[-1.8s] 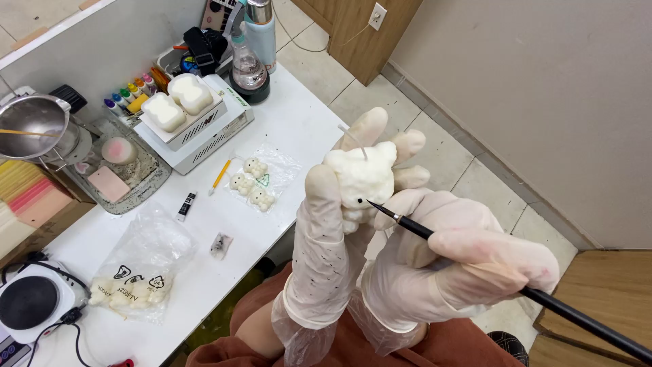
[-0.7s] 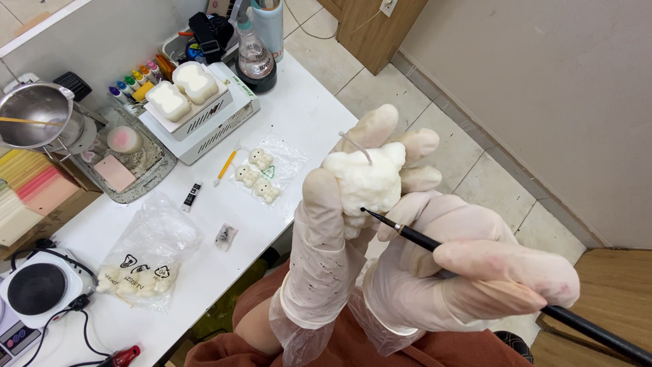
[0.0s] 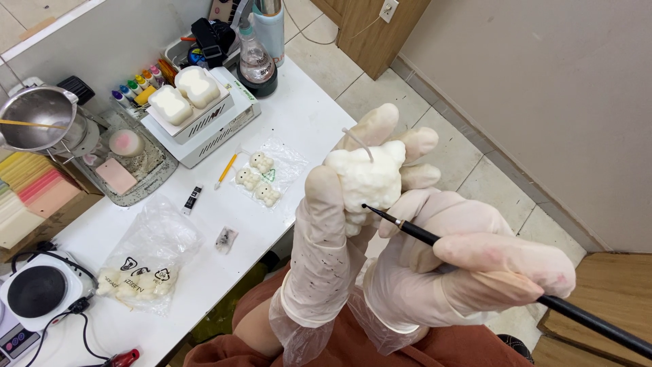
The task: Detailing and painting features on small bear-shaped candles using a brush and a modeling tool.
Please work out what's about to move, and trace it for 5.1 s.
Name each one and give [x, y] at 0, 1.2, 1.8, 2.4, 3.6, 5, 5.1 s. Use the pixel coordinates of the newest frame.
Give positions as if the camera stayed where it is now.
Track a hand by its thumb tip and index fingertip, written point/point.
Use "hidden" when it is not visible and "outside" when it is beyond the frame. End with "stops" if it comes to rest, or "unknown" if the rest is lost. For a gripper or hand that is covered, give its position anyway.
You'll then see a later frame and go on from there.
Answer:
right hand: [537, 257]/[483, 236] [518, 277]/[478, 231] [523, 276]/[478, 230] [515, 273]/[479, 236] [478, 228]/[466, 232] [485, 232]/[462, 233] [496, 241]/[472, 230]

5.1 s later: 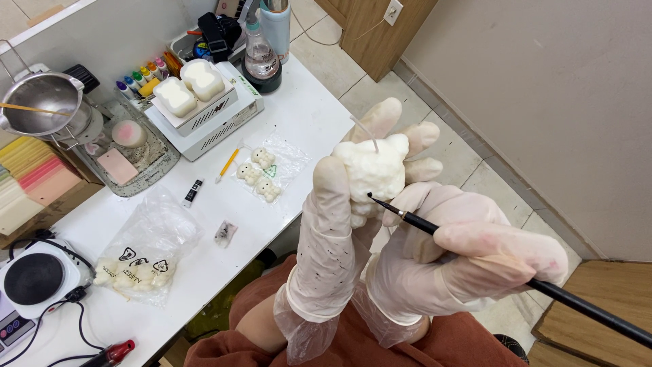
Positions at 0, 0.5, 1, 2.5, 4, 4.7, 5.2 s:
white bear-shaped candle: [372, 176] [373, 176] [375, 176] [371, 175] [375, 173] [376, 174] [357, 169]
black fine-tip paintbrush: [517, 274] [520, 273] [522, 271] [517, 270] [524, 267] [527, 268] [529, 241]
left hand: [321, 165]/[389, 108] [318, 163]/[388, 114] [323, 167]/[388, 109] [317, 161]/[382, 107] [319, 164]/[388, 103] [325, 168]/[388, 105] [300, 158]/[368, 105]
right hand: [504, 241]/[479, 230] [464, 195]/[458, 223] [509, 245]/[489, 228] [508, 248]/[466, 227] [499, 233]/[471, 221] [526, 252]/[479, 225] [535, 239]/[469, 223]

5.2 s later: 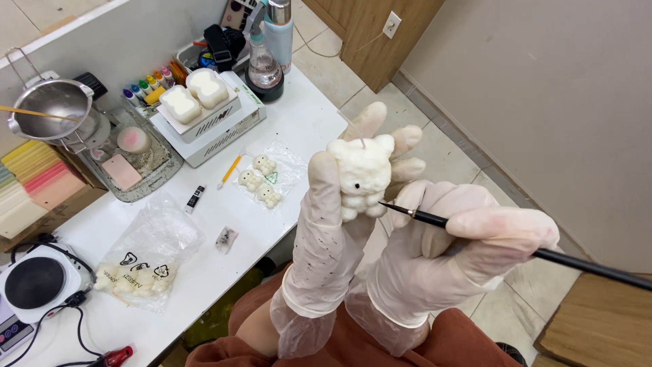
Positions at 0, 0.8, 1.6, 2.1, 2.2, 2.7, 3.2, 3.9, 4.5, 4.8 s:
white bear-shaped candle: [362, 176] [252, 201] [231, 206] [229, 205] stops
black fine-tip paintbrush: [525, 248] [404, 224] [370, 227] [363, 218] [359, 219] [354, 218] [359, 220] [367, 219] stops
left hand: [310, 163]/[373, 117] [181, 208]/[242, 140] [158, 220]/[224, 142] [153, 214]/[225, 141] [157, 215]/[227, 148] [159, 212]/[228, 140] [157, 212]/[227, 141] [159, 212]/[228, 140] [161, 209]/[228, 139] [156, 211]/[227, 144]
right hand: [530, 246]/[467, 230] [382, 219]/[346, 211] [356, 222]/[321, 219] [358, 211]/[326, 211] [352, 211]/[325, 207] [348, 215]/[318, 209] [347, 211]/[321, 211] [362, 215]/[328, 207] [357, 212]/[326, 209] [356, 212]/[326, 207]

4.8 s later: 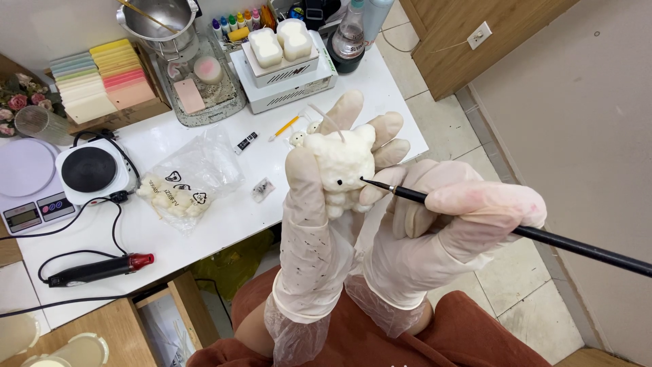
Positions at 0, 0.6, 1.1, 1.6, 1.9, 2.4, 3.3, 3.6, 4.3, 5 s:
right hand: [508, 221]/[453, 205] [515, 226]/[454, 209] [507, 220]/[447, 208] [506, 226]/[447, 208] [504, 217]/[449, 208] [511, 226]/[447, 208] [511, 225]/[448, 209] [514, 223]/[449, 208] [516, 226]/[458, 203] [512, 211]/[467, 203]

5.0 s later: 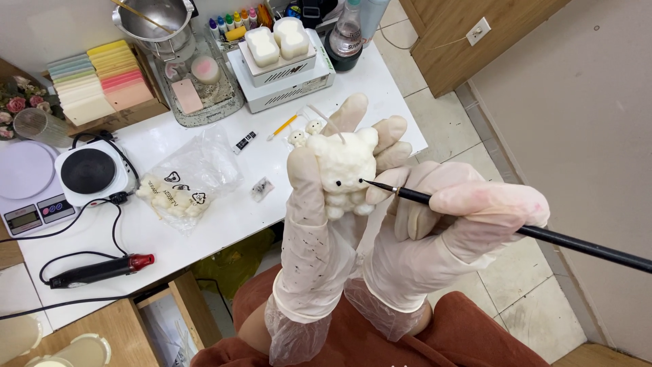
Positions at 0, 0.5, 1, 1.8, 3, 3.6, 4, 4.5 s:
white bear-shaped candle: [344, 170] [344, 172] [344, 172] [344, 170] [235, 210] [202, 219] [251, 228] [257, 225]
black fine-tip paintbrush: [512, 228] [512, 230] [511, 231] [508, 222] [411, 198] [332, 163] [326, 186] [343, 178]
left hand: [289, 156]/[352, 111] [288, 162]/[351, 111] [288, 159]/[352, 104] [296, 167]/[341, 104] [197, 203]/[236, 173] [165, 212]/[205, 189] [230, 215]/[258, 211] [235, 210]/[264, 207]
right hand: [504, 207]/[460, 200] [515, 227]/[450, 206] [509, 225]/[456, 204] [509, 221]/[447, 206] [412, 189]/[380, 181] [327, 141]/[311, 147] [329, 180]/[309, 179] [366, 170]/[330, 178]

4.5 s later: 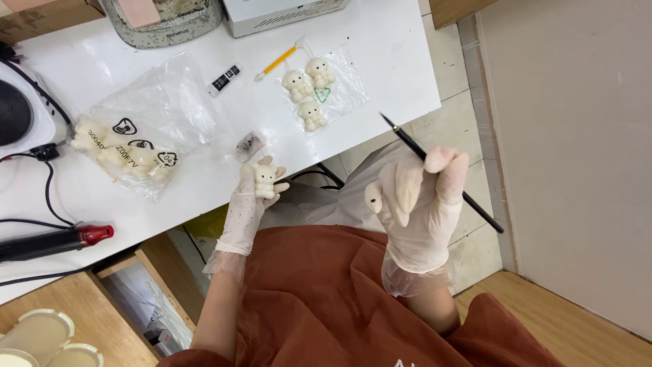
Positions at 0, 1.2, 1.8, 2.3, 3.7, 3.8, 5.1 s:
white bear-shaped candle: [265, 180] [244, 205] [274, 188] [396, 187] [474, 220] [477, 216] [460, 194]
black fine-tip paintbrush: [441, 172] [388, 165] [451, 176] outside outside outside outside
left hand: [242, 164]/[270, 158] [212, 199]/[244, 175] [233, 188]/[271, 143] [347, 198]/[387, 94] [504, 128]/[498, 211] [509, 125]/[504, 211] [482, 153]/[474, 110]
right hand: [469, 165]/[428, 172] [396, 150]/[365, 150] [443, 171]/[413, 159] outside/[648, 274] outside/[638, 309] outside outside

